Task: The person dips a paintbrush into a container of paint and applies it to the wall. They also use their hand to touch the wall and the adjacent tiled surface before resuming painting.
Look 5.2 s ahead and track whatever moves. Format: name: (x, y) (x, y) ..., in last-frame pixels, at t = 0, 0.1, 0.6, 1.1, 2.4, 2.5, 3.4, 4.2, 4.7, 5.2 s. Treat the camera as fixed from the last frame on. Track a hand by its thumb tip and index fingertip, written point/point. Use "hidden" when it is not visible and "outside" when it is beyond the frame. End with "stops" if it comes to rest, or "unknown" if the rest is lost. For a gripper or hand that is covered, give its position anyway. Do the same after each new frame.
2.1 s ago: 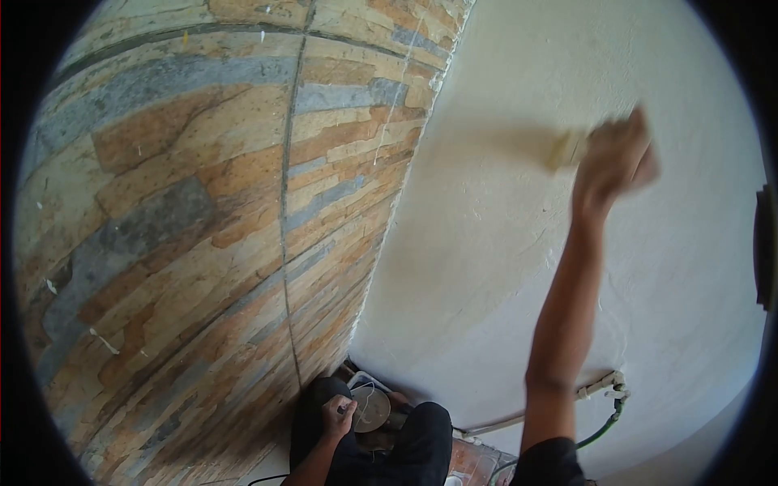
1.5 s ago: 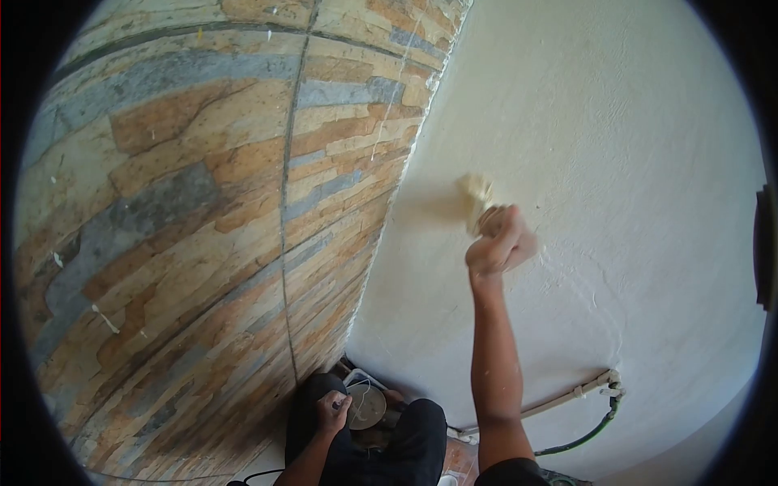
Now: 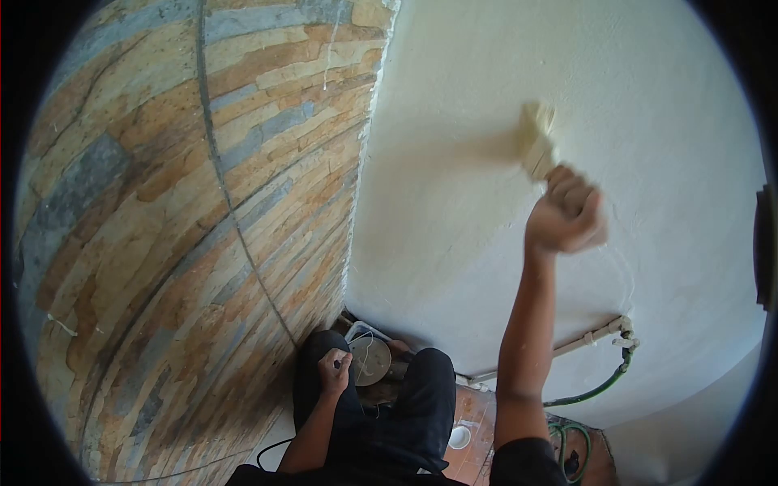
wide paintbrush with cream handle: (539, 153) (500, 210) (375, 339) hidden hidden (412, 360) (507, 444) (474, 441) stops
left hand: (350, 353)/(346, 356) (350, 354)/(347, 358) (286, 389)/(284, 365) outside/(191, 480) unknown
right hand: (597, 189)/(575, 217) (542, 238)/(523, 264) (402, 339)/(394, 350) (271, 405)/(307, 402) unknown

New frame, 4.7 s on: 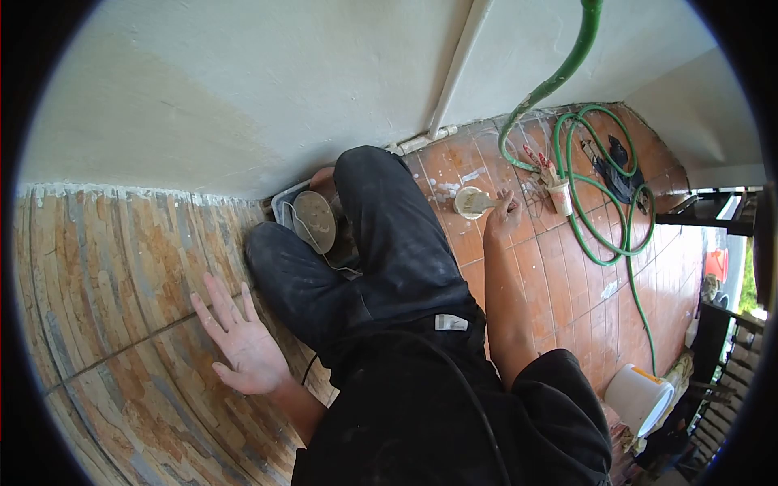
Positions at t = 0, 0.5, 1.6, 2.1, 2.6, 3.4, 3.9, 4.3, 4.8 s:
wide paintbrush with cream handle: (481, 203) (481, 202) (485, 205) (489, 216) (486, 223) (485, 226) (486, 224) (493, 225) (483, 216)
right hand: (510, 191)/(504, 193) (509, 193)/(504, 193) (514, 197)/(508, 198) (525, 224)/(515, 227) (503, 242)/(501, 247) (489, 250)/(492, 249) (490, 249)/(493, 248) (493, 251)/(493, 252) (481, 240)/(480, 239)

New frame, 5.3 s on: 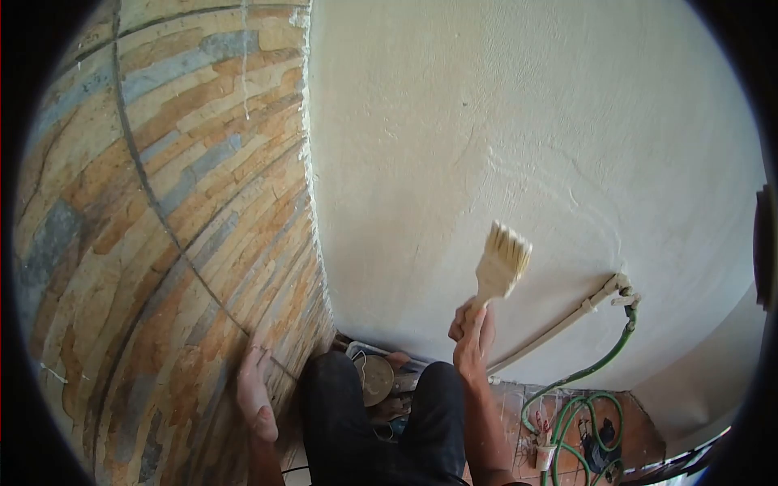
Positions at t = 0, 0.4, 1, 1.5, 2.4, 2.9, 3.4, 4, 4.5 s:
wide paintbrush with cream handle: (497, 272) (515, 145) hidden hidden hidden hidden (520, 44) hidden (496, 69)
left hand: (232, 427)/(234, 376) (271, 395)/(243, 340) (263, 323)/(253, 296) unknown
right hand: (484, 307)/(467, 310) (507, 188)/(477, 202) unknown

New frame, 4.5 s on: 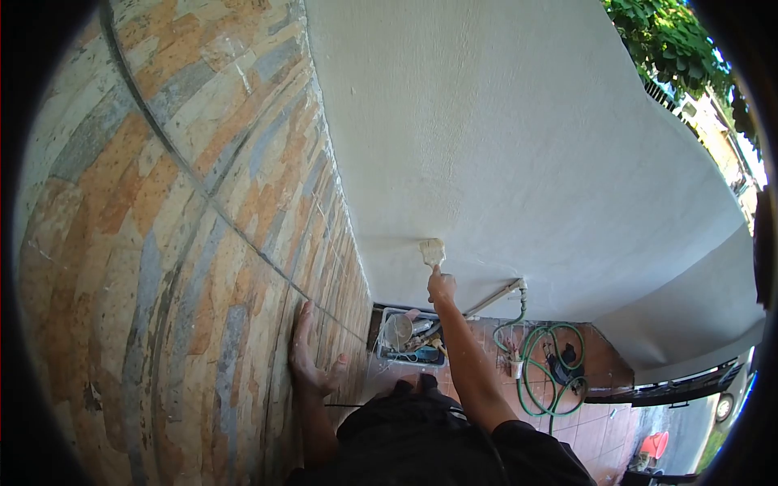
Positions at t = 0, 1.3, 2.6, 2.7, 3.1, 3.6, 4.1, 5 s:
wide paintbrush with cream handle: (434, 255) hidden (447, 246) (460, 207) (481, 129) (466, 160) (421, 199) (469, 201)
right hand: (434, 257)/(429, 275) (492, 37)/(496, 62) (452, 254)/(456, 264) (472, 221)/(475, 235) (484, 165)/(488, 176) (484, 178)/(486, 196) (428, 224)/(433, 234) (468, 223)/(459, 239)

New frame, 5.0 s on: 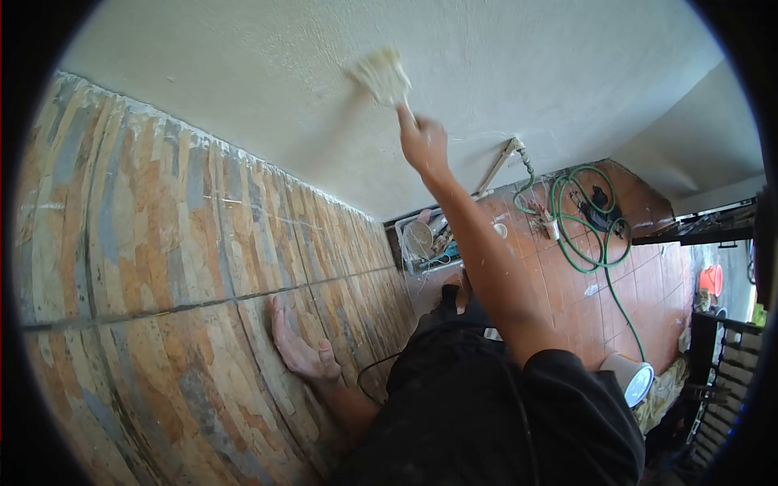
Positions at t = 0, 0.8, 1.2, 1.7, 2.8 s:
wide paintbrush with cream handle: (390, 85) (388, 141) (419, 195) (542, 260) (630, 460)
left hand: (325, 343)/(277, 311) (334, 331)/(289, 299) (334, 320)/(298, 292) (419, 238)/(403, 202) (633, 420)/(652, 389)
right hand: (401, 110)/(405, 133) (397, 158)/(399, 177) (424, 205)/(449, 209) (544, 279)/(531, 295) (611, 462)/(618, 449)

